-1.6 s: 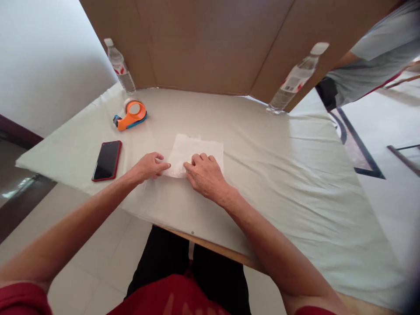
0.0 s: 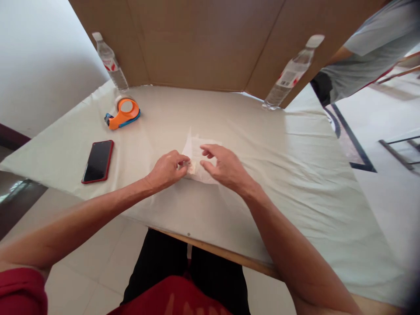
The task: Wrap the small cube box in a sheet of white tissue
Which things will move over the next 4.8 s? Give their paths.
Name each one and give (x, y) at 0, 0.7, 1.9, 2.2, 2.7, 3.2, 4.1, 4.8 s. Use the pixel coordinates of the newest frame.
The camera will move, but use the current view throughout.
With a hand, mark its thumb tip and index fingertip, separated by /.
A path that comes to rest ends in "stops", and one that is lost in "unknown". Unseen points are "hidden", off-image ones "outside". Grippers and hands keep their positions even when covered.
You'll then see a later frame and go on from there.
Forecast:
white tissue sheet: (199, 159) (205, 161) (194, 159) (193, 156) (194, 158) (196, 161) (192, 162) (190, 177)
small cream cube box with red logo: (192, 168) (197, 173) (193, 175) hidden hidden hidden (192, 170) (189, 178)
left hand: (184, 166)/(188, 164) (188, 172)/(198, 167) (191, 176)/(197, 159) (194, 172)/(188, 170) (194, 172)/(192, 173) (193, 174)/(194, 170) (193, 172)/(187, 147) (189, 173)/(186, 170)
right hand: (205, 161)/(199, 148) (208, 169)/(221, 153) (195, 174)/(203, 153) (197, 178)/(200, 153) (205, 166)/(203, 149) (195, 150)/(198, 149) (192, 157)/(192, 157) (197, 183)/(190, 179)

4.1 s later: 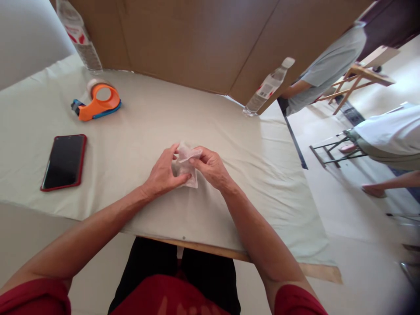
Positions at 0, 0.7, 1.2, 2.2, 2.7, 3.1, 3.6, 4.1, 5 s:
white tissue sheet: (188, 164) (186, 180) (183, 180) (183, 168) stops
small cream cube box with red logo: (186, 171) (185, 181) (184, 182) (183, 174) stops
left hand: (187, 174)/(181, 148) (183, 175)/(181, 171) (177, 183)/(183, 173) (184, 172)/(180, 167) (184, 173)/(183, 167) (185, 171)/(183, 166) (184, 163)/(183, 158) (182, 166)/(180, 153) (183, 167)/(181, 153)
right hand: (190, 159)/(189, 159) (194, 186)/(187, 182) (191, 187)/(178, 180) (192, 159)/(191, 154) (187, 166)/(181, 163) (193, 162)/(188, 154) (182, 167)/(191, 149) (189, 167)/(191, 157) (186, 157)/(185, 152)

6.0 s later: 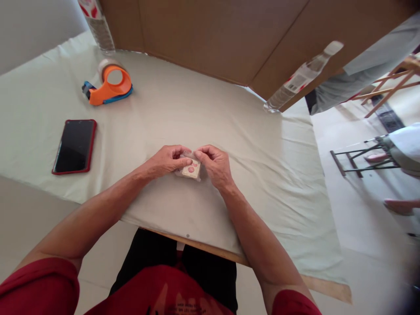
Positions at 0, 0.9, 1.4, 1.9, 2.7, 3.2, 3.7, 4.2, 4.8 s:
small cream cube box with red logo: (191, 169) (189, 166) (187, 166) (189, 165) (191, 164) (193, 161) stops
left hand: (193, 162)/(193, 155) (187, 161)/(190, 158) (187, 160)/(189, 159) (186, 159)/(188, 158) (185, 160)/(189, 149) (184, 154)/(186, 143) (188, 164)/(193, 144) (182, 155)/(185, 140) (191, 170)/(192, 145)
right hand: (196, 151)/(195, 156) (191, 157)/(189, 160) (193, 161)/(190, 163) (186, 171)/(187, 162) (184, 173)/(189, 145) (200, 161)/(202, 139) (190, 172)/(195, 144) (203, 157)/(201, 145) (196, 161)/(197, 153)

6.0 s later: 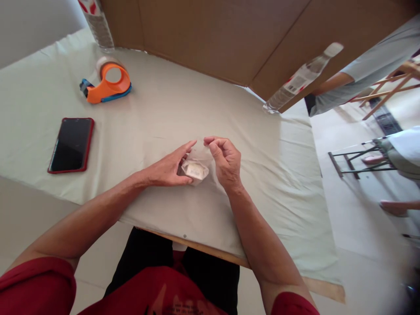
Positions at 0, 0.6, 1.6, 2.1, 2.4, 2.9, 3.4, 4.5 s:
white tissue sheet: (196, 165) (198, 168) (194, 157) (198, 149) (200, 150) (194, 144) (193, 149) (190, 163)
small cream cube box with red logo: (195, 171) (193, 179) (190, 172) (190, 172) (191, 164) (191, 162) (191, 162) (246, 153)
left hand: (192, 180)/(198, 140) (194, 170)/(190, 161) (186, 157)/(192, 149) (181, 147)/(184, 143) (189, 158)/(183, 149) (166, 143)/(161, 149) (181, 151)/(182, 135) (183, 186)/(191, 148)
right hand: (211, 143)/(209, 147) (222, 136)/(217, 142) (188, 158)/(203, 157) (214, 145)/(217, 153) (214, 145)/(214, 153) (219, 150)/(223, 141) (201, 157)/(202, 147) (235, 159)/(244, 145)

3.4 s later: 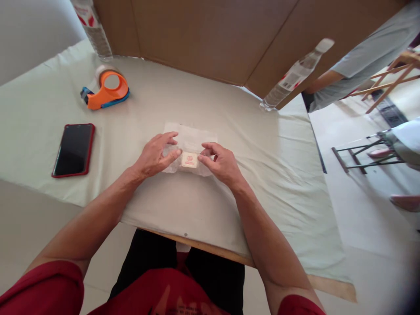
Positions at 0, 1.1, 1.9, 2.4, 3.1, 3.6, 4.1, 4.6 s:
white tissue sheet: (190, 149) (188, 163) stops
small cream cube box with red logo: (190, 161) (244, 151) (239, 156) (239, 156) (239, 156) (238, 146) (188, 162) (188, 163)
left hand: (179, 151)/(179, 136) (182, 186)/(189, 148) (185, 182)/(189, 147) (184, 178)/(187, 147) (184, 179)/(190, 150) (184, 179)/(189, 149) (181, 181)/(188, 144) (180, 182)/(189, 146)
right hand: (199, 156)/(199, 147) (233, 157)/(242, 143) (186, 167)/(189, 152) (186, 168)/(189, 152) (210, 154)/(211, 144) (228, 151)/(237, 135) (188, 172)/(189, 150) (187, 174)/(189, 150)

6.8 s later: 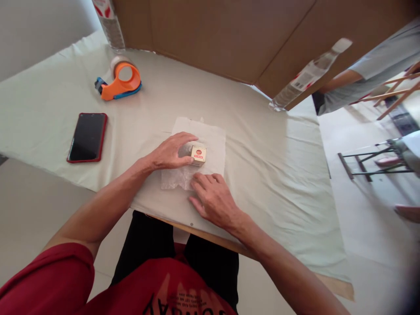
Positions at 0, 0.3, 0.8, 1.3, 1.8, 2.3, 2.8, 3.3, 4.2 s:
white tissue sheet: (196, 157) (196, 146) (201, 141) (202, 145) (202, 147) (202, 145) (201, 147) (200, 147) (204, 147)
left hand: (192, 158)/(200, 141) (196, 157)/(197, 150) (196, 150)/(190, 152) (195, 151)/(188, 153) (195, 151)/(188, 154) (195, 149)/(189, 151) (177, 151)/(179, 145) (179, 156)/(168, 151) (185, 154)/(182, 152)
right hand: (194, 194)/(193, 188) (204, 167)/(199, 169) (202, 149)/(204, 152) (200, 151)/(203, 153) (210, 142)/(213, 145) (196, 160)/(192, 159) (193, 160)/(189, 157) (191, 161)/(189, 161) (190, 160)/(187, 155)

